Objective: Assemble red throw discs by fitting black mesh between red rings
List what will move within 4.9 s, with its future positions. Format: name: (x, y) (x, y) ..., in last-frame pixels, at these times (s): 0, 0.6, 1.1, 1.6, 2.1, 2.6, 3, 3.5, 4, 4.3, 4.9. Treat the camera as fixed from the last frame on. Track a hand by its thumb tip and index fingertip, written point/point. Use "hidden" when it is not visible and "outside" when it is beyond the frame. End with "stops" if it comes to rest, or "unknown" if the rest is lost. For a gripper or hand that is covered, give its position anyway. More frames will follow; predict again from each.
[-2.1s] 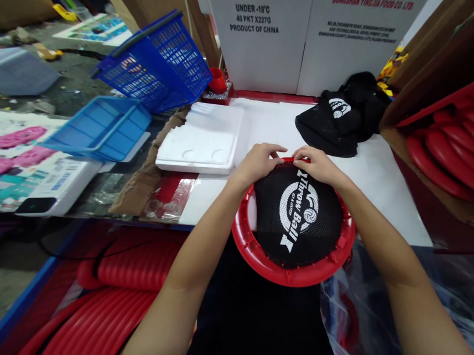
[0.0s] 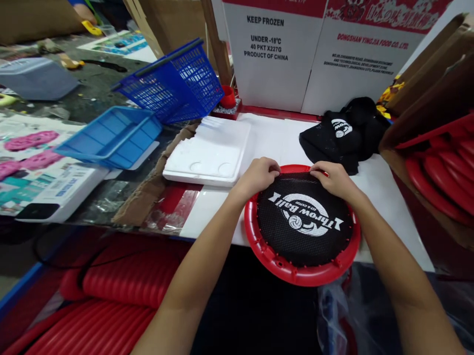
red ring with black mesh: (302, 224) (294, 221) (293, 220) (296, 223) (295, 224) (295, 224) (295, 224) (298, 226) (302, 223) (303, 222) (297, 228)
left hand: (276, 172)/(281, 175) (277, 167)/(283, 171) (276, 169)/(281, 170) (286, 176)/(292, 178) (292, 187)/(294, 181) (292, 188)/(294, 181) (289, 175)/(292, 178) (292, 170)/(297, 173) (293, 170)/(300, 171) (294, 170)/(301, 174) (300, 173)/(300, 176)
right hand: (312, 172)/(309, 175) (315, 172)/(312, 175) (316, 172)/(312, 176) (319, 177)/(321, 184) (324, 175)/(327, 183) (323, 182)/(323, 185) (314, 176)/(306, 173) (311, 173)/(311, 176) (315, 171)/(311, 176) (315, 171)/(313, 174) (311, 173)/(308, 177)

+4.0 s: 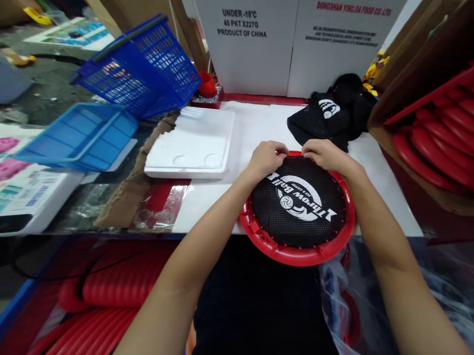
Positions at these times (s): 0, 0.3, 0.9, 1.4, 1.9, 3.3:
right hand: (304, 154)/(301, 159) (305, 154)/(303, 158) (301, 156)/(298, 161) (301, 156)/(298, 162) (306, 160)/(306, 164) (300, 162)/(287, 162)

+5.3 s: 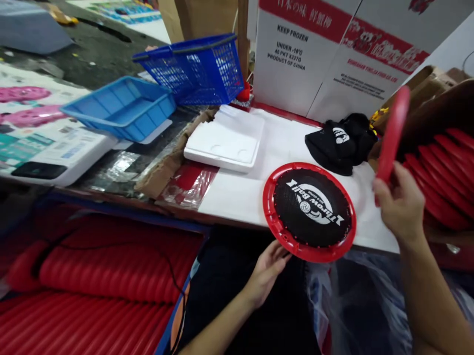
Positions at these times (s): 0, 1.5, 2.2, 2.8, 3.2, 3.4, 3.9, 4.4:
red ring with black mesh: (309, 211) (334, 216) (343, 225) (345, 225) (346, 228) (348, 228) (350, 233) (352, 228)
plain red ring: (392, 146) (345, 211) (354, 220) (358, 220) (360, 223) (362, 223) (373, 224) (370, 226)
left hand: (285, 263)/(287, 240) (330, 222)/(332, 208) (340, 235)/(338, 217) (343, 235)/(344, 222) (346, 237)/(346, 228) (347, 236)/(350, 232) (340, 233)/(342, 226) (344, 237)/(344, 225)
right hand: (370, 182)/(384, 159) (379, 259)/(369, 228) (372, 284)/(379, 246) (366, 271)/(376, 241) (365, 276)/(378, 244) (365, 275)/(384, 242) (393, 277)/(402, 239) (396, 281)/(389, 249)

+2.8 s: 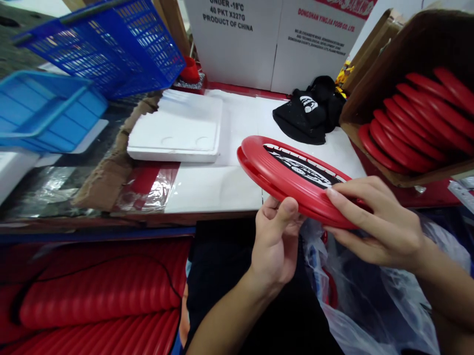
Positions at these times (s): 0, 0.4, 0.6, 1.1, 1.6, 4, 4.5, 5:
red ring with black mesh: (302, 186) (304, 189) (305, 189) (305, 192) (307, 187) (304, 97) (300, 94) (297, 99)
plain red ring: (304, 176) (306, 179) (307, 178) (313, 175) (310, 178) (304, 95) (300, 91) (297, 97)
left hand: (294, 195)/(302, 184) (298, 196)/(305, 189) (299, 195)/(308, 192) (291, 194)/(300, 188) (295, 197)/(303, 187) outside/(324, 38) outside/(290, 42) outside/(263, 49)
right hand: (332, 226)/(327, 193) (332, 230)/(330, 195) (332, 229)/(334, 192) (352, 224)/(348, 184) (355, 226)/(337, 196) unknown

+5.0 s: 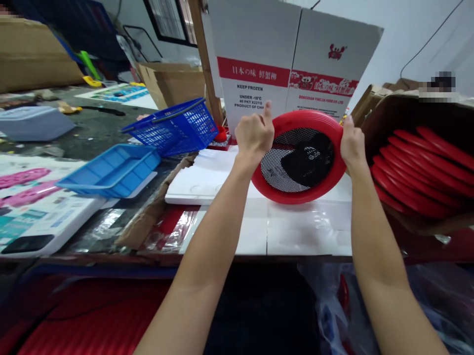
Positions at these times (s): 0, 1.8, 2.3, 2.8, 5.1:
red ring with black mesh: (298, 157) (296, 159) (285, 163) (288, 175) (291, 251)
plain red ring: (298, 156) (296, 157) (285, 161) (288, 172) (291, 243)
left hand: (271, 102)/(271, 129) (254, 126)/(263, 148) (218, 158)/(241, 174) (212, 190)/(239, 171) (240, 198)/(275, 204)
right hand: (352, 115)/(334, 133) (357, 151)/(334, 158) (347, 164)/(330, 169) (346, 182)/(333, 182) (313, 215)/(292, 216)

